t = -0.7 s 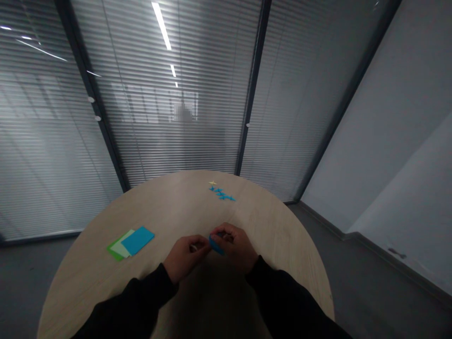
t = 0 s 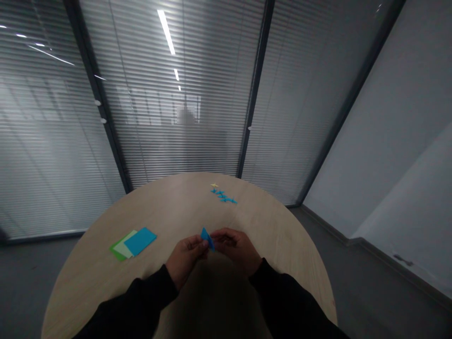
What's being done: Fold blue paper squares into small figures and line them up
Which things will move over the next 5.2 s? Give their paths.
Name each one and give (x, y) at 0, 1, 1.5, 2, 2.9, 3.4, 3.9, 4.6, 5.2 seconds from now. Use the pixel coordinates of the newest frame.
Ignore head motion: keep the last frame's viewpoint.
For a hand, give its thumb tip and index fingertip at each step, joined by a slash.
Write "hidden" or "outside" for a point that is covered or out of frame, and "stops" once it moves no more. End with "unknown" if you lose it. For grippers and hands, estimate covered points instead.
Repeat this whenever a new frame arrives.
right hand: (212, 247)/(209, 238) (212, 243)/(213, 242) (210, 250)/(208, 242) (213, 244)/(210, 243) (212, 240)/(213, 242) (213, 239)/(214, 244) (215, 236)/(216, 242) (214, 236)/(216, 241) (211, 240)/(213, 240)

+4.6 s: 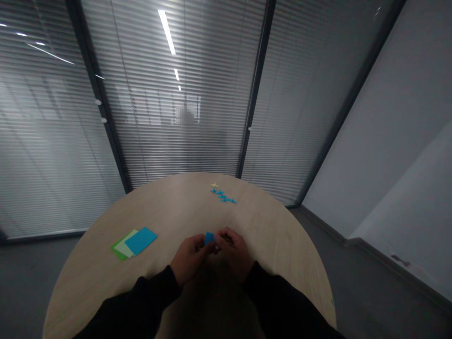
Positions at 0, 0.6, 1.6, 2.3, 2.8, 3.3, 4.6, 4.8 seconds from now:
left hand: (217, 242)/(217, 249) (211, 235)/(210, 245) (209, 234)/(210, 239) (211, 237)/(210, 242) (210, 237)/(211, 244) (209, 237)/(210, 246) (213, 240)/(213, 245) (211, 240)/(210, 247)
right hand: (214, 235)/(216, 241) (212, 239)/(214, 240) (213, 238)/(211, 234) (213, 238)/(214, 237) (214, 241)/(209, 240) (212, 245)/(209, 244) stops

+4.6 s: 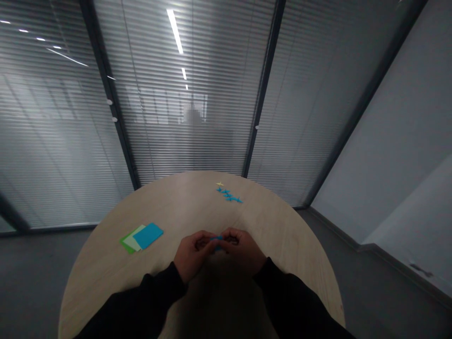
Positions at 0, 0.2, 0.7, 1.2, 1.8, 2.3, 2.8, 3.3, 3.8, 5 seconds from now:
right hand: (217, 242)/(220, 244) (216, 242)/(219, 244) (221, 236)/(220, 230) (218, 245)/(217, 237) (220, 239)/(220, 241) (220, 235)/(220, 237) (219, 236)/(218, 236) (219, 236)/(218, 235) (219, 235)/(220, 225) (218, 236)/(220, 240)

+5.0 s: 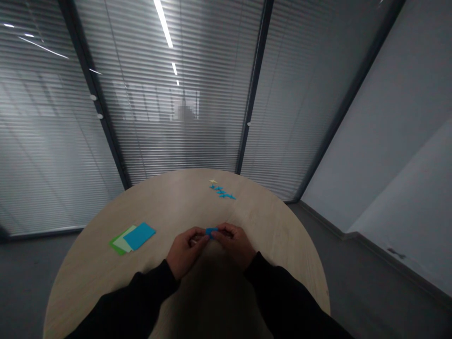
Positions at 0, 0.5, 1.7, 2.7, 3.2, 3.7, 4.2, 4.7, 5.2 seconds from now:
left hand: (210, 236)/(210, 238) (208, 237)/(209, 238) (208, 236)/(208, 237) (209, 235)/(208, 240) (210, 237)/(209, 243) (210, 238)/(209, 244) (211, 238)/(208, 245) (213, 239)/(208, 244) (213, 244)/(208, 251)
right hand: (212, 233)/(213, 236) (211, 236)/(211, 235) (212, 240)/(209, 239) (214, 235)/(212, 235) (214, 235)/(215, 236) (213, 235)/(214, 234) (215, 235)/(216, 233) (213, 236)/(215, 223) (211, 240)/(210, 232)

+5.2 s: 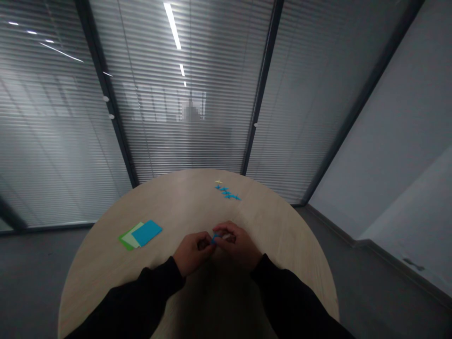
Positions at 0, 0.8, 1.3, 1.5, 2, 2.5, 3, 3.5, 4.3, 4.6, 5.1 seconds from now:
folded blue paper piece: (215, 238) (211, 236) (213, 237) (213, 236) (213, 240) (213, 239) (213, 238) (212, 239) (211, 229) stops
left hand: (217, 244)/(212, 251) (211, 231)/(211, 234) (212, 231)/(213, 235) (211, 230)/(212, 235) (214, 233)/(212, 239) (212, 231)/(211, 236) (213, 231)/(213, 235) (214, 232)/(215, 237) (212, 231)/(212, 232) stops
right hand: (216, 240)/(214, 232) (216, 236)/(214, 239) (217, 239)/(211, 241) (217, 239)/(210, 241) (214, 237)/(215, 240) (215, 234)/(214, 242) (214, 237)/(215, 241) (212, 238)/(214, 244) (212, 233)/(212, 240) (215, 231)/(212, 234) (215, 232)/(213, 235)

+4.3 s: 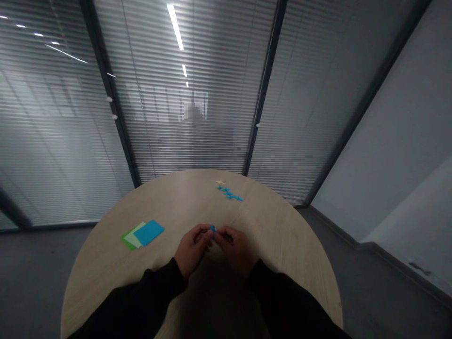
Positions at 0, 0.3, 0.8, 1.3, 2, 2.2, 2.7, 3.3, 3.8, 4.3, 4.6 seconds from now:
right hand: (213, 234)/(214, 241) (217, 232)/(214, 235) (217, 232)/(215, 236) (218, 231)/(215, 237) (219, 232)/(219, 228) (217, 233)/(219, 232) (219, 231)/(218, 234) (218, 233)/(218, 225) stops

